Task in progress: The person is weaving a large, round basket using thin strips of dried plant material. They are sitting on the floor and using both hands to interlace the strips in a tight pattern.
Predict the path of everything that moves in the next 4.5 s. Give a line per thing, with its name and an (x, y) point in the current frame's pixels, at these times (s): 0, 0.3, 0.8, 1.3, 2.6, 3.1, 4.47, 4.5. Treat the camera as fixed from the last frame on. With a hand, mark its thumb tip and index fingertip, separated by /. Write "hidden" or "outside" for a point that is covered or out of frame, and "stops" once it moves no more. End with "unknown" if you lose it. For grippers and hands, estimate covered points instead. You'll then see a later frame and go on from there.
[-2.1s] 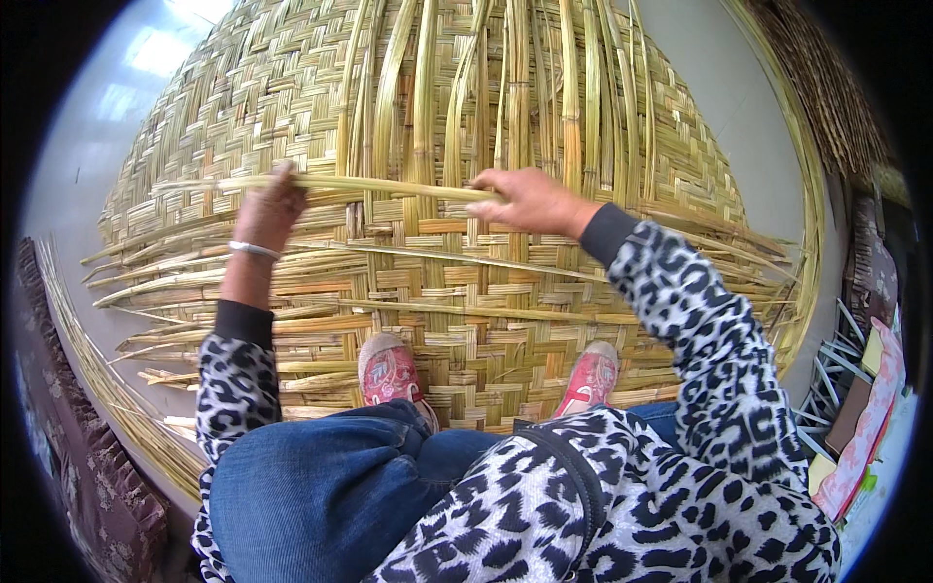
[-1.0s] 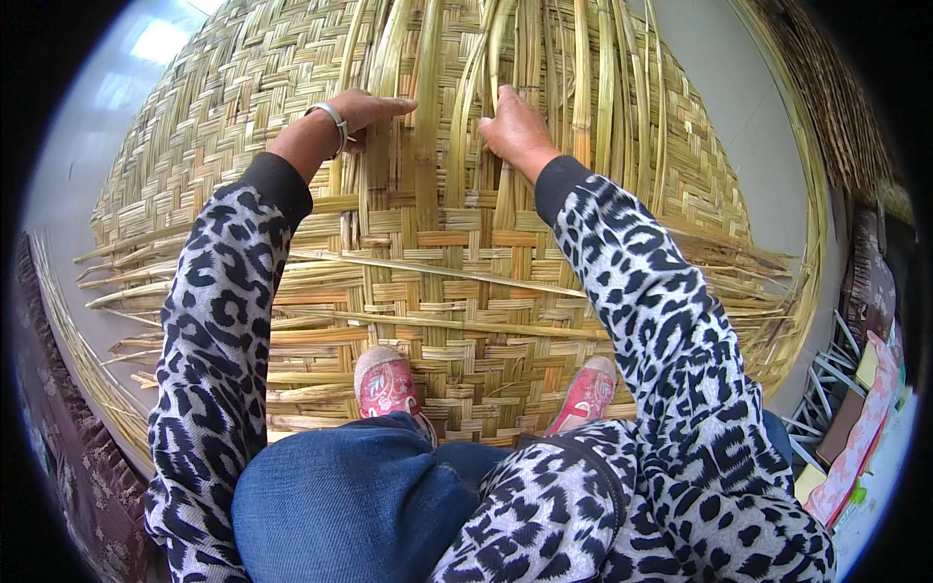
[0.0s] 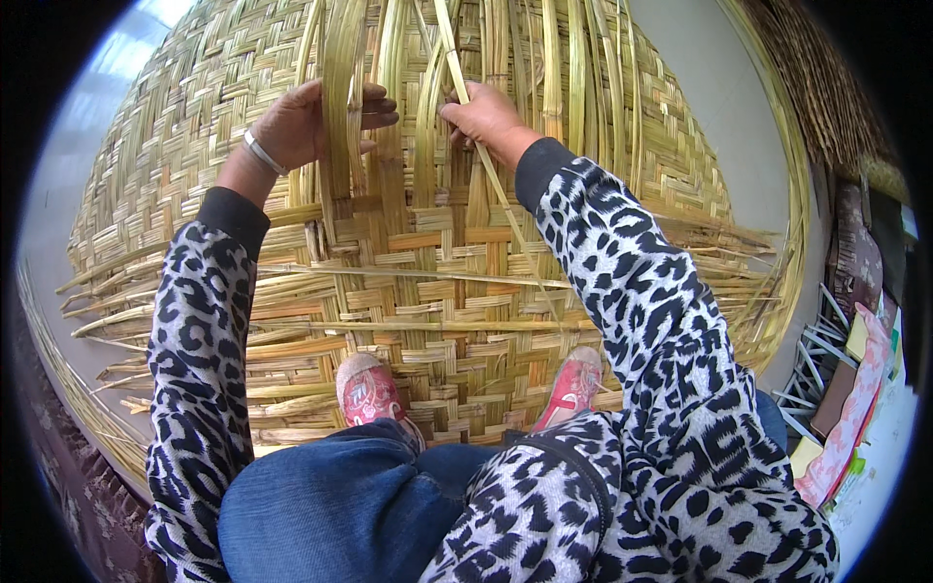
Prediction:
long thin pale reed strip: (462, 90) (456, 88) (516, 79) (510, 77) (480, 109) (487, 108) (392, 154) (389, 153)
wide flat reed strip: (338, 70) (365, 71) (382, 75) (393, 72) (390, 74) (375, 78) (337, 82) (337, 82)
curved yellow-green reed strip: (429, 85) (429, 85) (435, 72) (428, 63) (420, 63) (420, 67) (415, 86) (415, 86)
left hand: (334, 73)/(387, 90) (421, 104)/(421, 110) (462, 107)/(439, 120) (456, 120)/(427, 128) (432, 123)/(419, 124) (441, 112)/(429, 112) (141, 204)/(153, 192) (147, 202)/(158, 192)
right hand: (443, 109)/(448, 107) (443, 109)/(450, 107) (505, 88)/(496, 108) (502, 90)/(490, 106) (450, 120)/(451, 112) (467, 120)/(471, 120) (472, 153)/(477, 152) (472, 153)/(477, 151)

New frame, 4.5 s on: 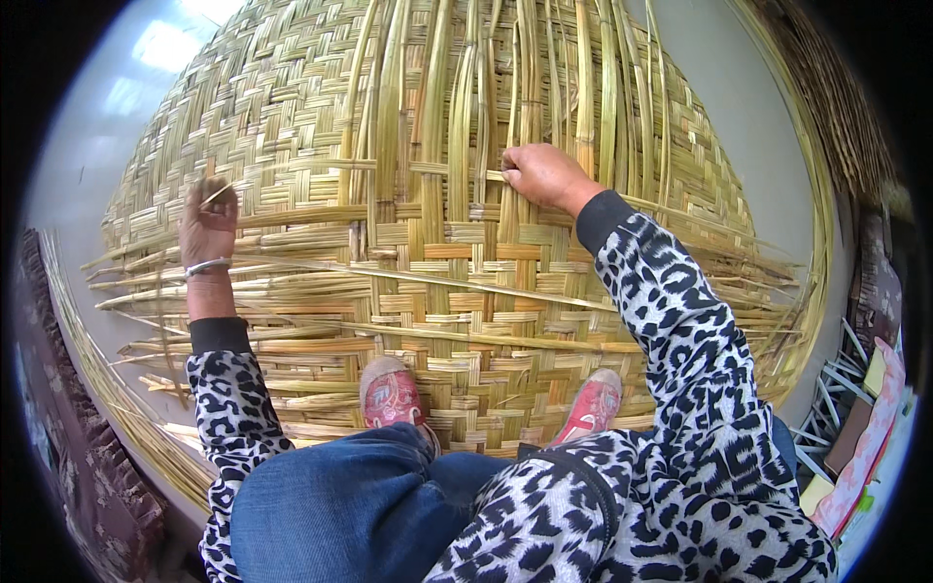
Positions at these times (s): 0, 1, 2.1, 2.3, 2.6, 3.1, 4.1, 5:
long thin pale reed strip: (430, 168) (349, 174) (432, 198) (432, 198) (430, 197) (430, 197) (430, 197) (413, 206)
left hand: (192, 188)/(203, 180) (170, 202)/(173, 200) (355, 195)/(334, 202) (356, 195)/(336, 198) (406, 244)/(405, 205) (436, 276)/(440, 235) (400, 237)/(396, 206) (378, 215)/(358, 185)
right hand: (508, 173)/(513, 172) (523, 170)/(535, 173) (494, 195)/(506, 194) (498, 198)/(503, 196) (446, 164)/(453, 149) (419, 144)/(434, 140) (424, 238)/(444, 230) (444, 229)/(433, 198)

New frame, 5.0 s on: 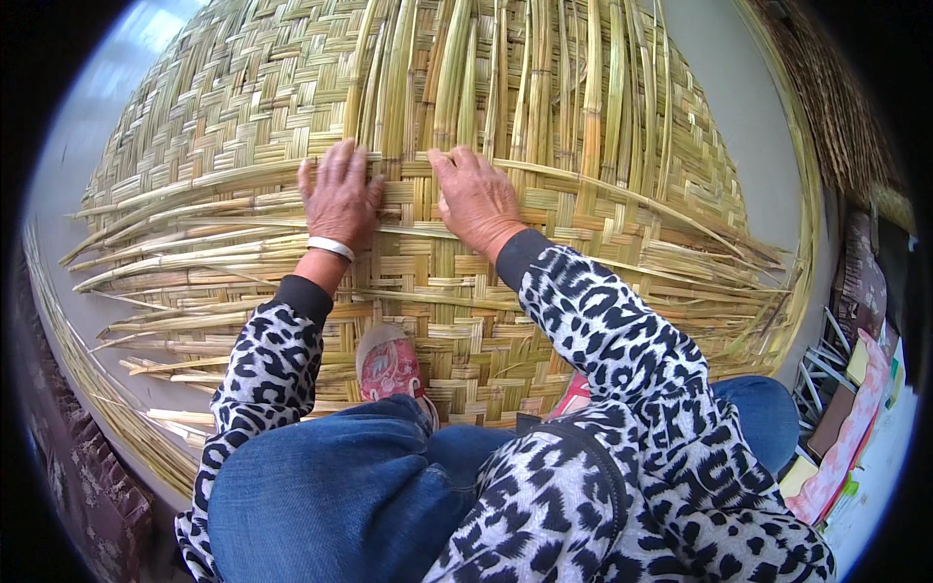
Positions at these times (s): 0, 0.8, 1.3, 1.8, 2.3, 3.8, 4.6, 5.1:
long thin pale reed strip: (417, 166) (404, 167) (394, 169) (389, 165) (395, 162) (407, 164) (493, 161) (540, 148)
left hand: (378, 176)/(358, 144) (347, 144)/(324, 150) (270, 157)/(271, 161) (258, 70)/(265, 79) (335, 63)/(342, 89) (118, 222)/(120, 212) (345, 137)/(369, 112) (541, 158)/(529, 152)
right hand: (448, 191)/(438, 159) (441, 183)/(429, 156) (362, 170)/(355, 162) (351, 169)/(352, 165) (360, 142)/(367, 142) (384, 183)/(365, 166) (591, 171)/(575, 172) (602, 103)/(567, 117)

